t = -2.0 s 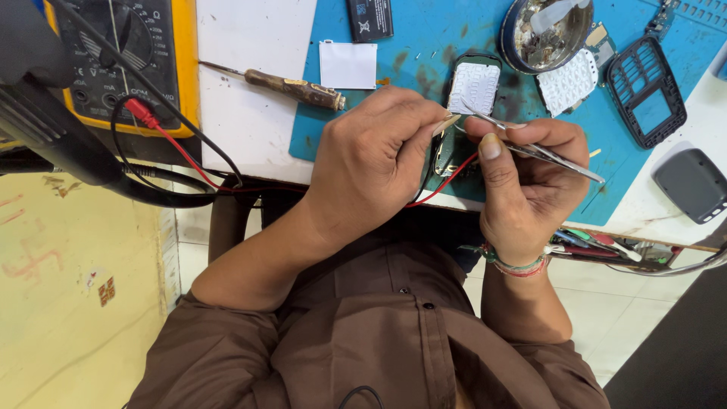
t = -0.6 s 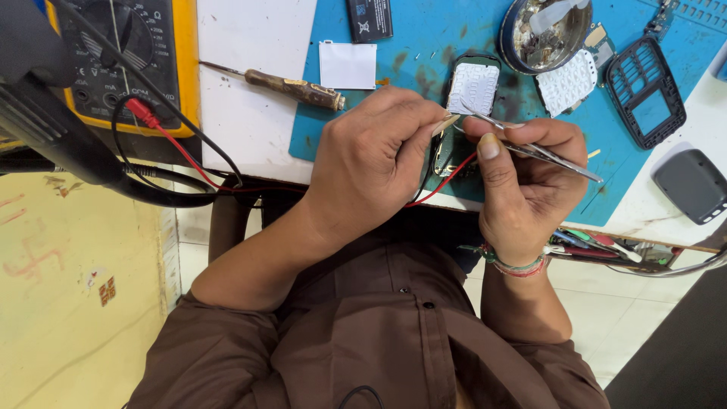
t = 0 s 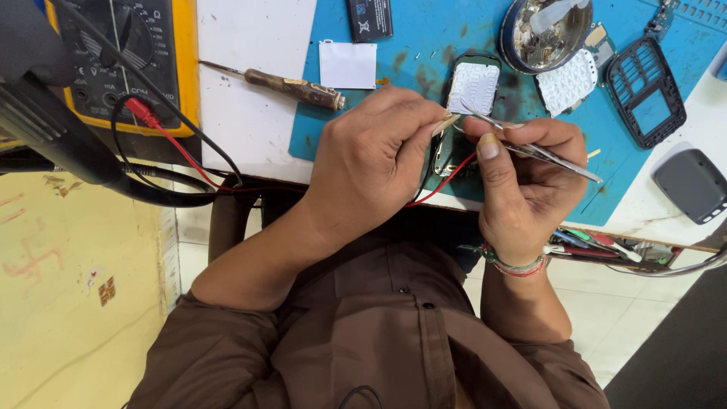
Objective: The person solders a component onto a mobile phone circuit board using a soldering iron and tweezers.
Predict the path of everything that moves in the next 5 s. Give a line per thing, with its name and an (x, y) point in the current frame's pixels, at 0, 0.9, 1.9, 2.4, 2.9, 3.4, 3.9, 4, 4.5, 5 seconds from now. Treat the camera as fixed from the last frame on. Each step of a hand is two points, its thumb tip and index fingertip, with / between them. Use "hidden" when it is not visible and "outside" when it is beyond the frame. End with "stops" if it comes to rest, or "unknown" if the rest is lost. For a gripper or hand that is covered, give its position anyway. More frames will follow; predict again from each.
green phone circuit board: (468, 123) (468, 123) (468, 123) (505, 144) (489, 147) (493, 135) (491, 148) (481, 137) (476, 145) (486, 142)
small white display screen: (348, 65) (348, 65) (348, 65) (348, 65) (370, 57) (466, 138) (466, 154) (456, 148) (446, 154) (465, 154)
metal tweezers: (534, 147) (537, 138) (720, 108) stops
brown-handled screwdriver: (284, 85) (284, 85) (316, 88) outside outside stops
red multimeter lead: (445, 182) (441, 149) (381, 186) stops
left hand: (436, 124)/(441, 110) (442, 121)/(445, 112) (322, 119)/(311, 65) (352, 101)/(350, 30) (373, 85)/(375, 14) (460, 161)/(466, 127) (471, 184)/(478, 130) (460, 184)/(471, 127) (452, 183)/(459, 129) (471, 174)/(480, 132)
right hand: (489, 138)/(515, 140) (491, 131)/(518, 124) (575, 137)/(661, 129) (500, 179)/(552, 127) (500, 184)/(539, 143) outside outside outside outside outside

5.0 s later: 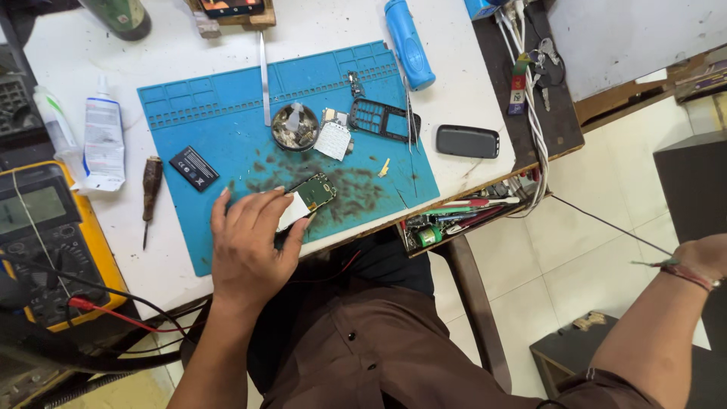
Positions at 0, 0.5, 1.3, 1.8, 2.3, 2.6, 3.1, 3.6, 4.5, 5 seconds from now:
green soldering iron: hidden (664, 196) (666, 274) (590, 246) (469, 201) (355, 159) (320, 167) (316, 166) (311, 169) (311, 170)
left hand: (304, 220)/(289, 196) (310, 220)/(297, 197) (313, 223)/(301, 198) (308, 221)/(294, 198) (310, 218)/(296, 197) (305, 223)/(298, 205) (297, 223)/(292, 209) (288, 228)/(295, 210) stops
right hand: outside (673, 187)/(651, 182) (674, 262)/(678, 258) (688, 163)/(702, 143) unknown

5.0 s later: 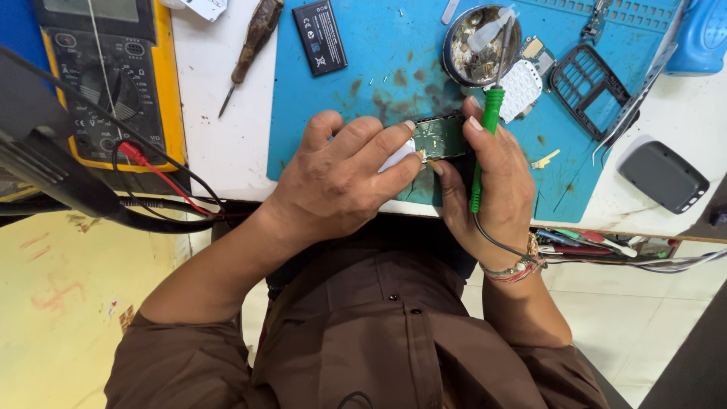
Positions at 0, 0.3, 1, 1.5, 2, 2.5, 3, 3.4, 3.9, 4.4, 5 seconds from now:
green soldering iron: (490, 119) (491, 120) (496, 122) (502, 126) (518, 196) (489, 216) (484, 219) (481, 217) stops
right hand: (437, 162)/(469, 120) (437, 160)/(470, 121) (436, 160)/(476, 122) (445, 164)/(486, 130) (513, 203)/(535, 187) (487, 215)/(500, 203) (479, 213)/(493, 204) (475, 212)/(490, 204) stops

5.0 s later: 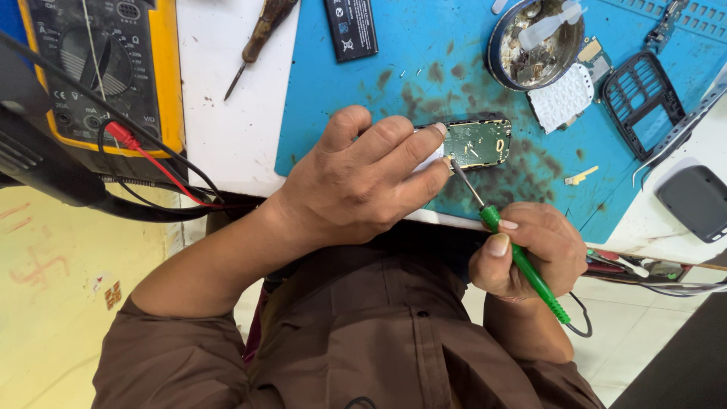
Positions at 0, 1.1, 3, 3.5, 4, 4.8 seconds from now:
green phone circuit board: (460, 144) (458, 145) (474, 134) (452, 142) (462, 150) (478, 144)
small white display screen: (431, 157) (428, 159) (438, 138) (431, 134) (435, 147) (440, 154)
left hand: (419, 171)/(427, 162) (419, 170)/(428, 163) (423, 165)/(456, 150) (418, 170)/(441, 154) (424, 179)/(445, 166) (430, 171)/(454, 158)
right hand: (498, 229)/(515, 223) (500, 232)/(516, 226) outside outside unknown

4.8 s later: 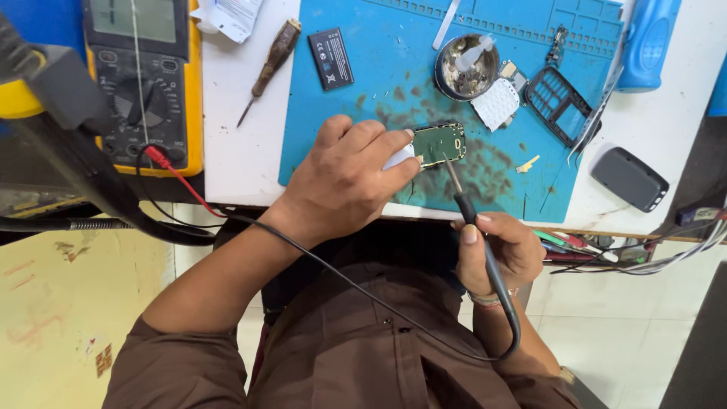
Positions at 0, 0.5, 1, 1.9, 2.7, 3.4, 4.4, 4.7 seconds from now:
black soldering iron: (477, 231) (467, 231) (468, 234) (462, 232) stops
right hand: (471, 227)/(485, 220) (464, 231)/(478, 226) (462, 235)/(479, 227) (456, 229)/(471, 227) stops

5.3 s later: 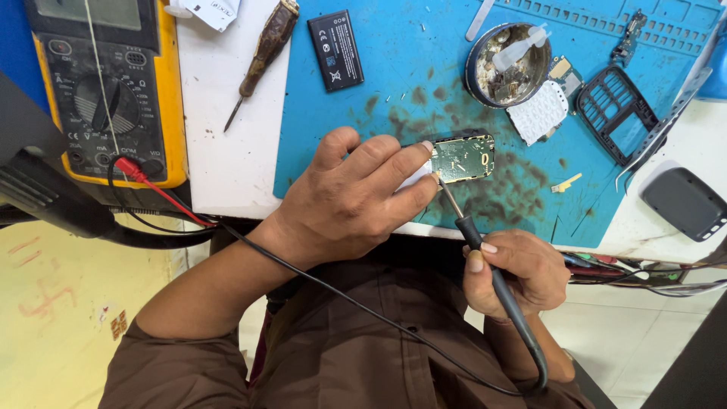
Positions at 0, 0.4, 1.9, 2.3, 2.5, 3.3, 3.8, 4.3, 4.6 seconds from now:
black soldering iron: (480, 250) (480, 251) (481, 250) (479, 248) (477, 249) (476, 245) (476, 244) (487, 246) (499, 243)
right hand: (476, 245)/(492, 245) (476, 247)/(491, 248) (475, 247)/(492, 249) (474, 245)/(490, 247) (474, 245)/(491, 247) (470, 242)/(486, 244) (471, 243)/(486, 243) (481, 243)/(499, 238) (488, 247)/(515, 234)

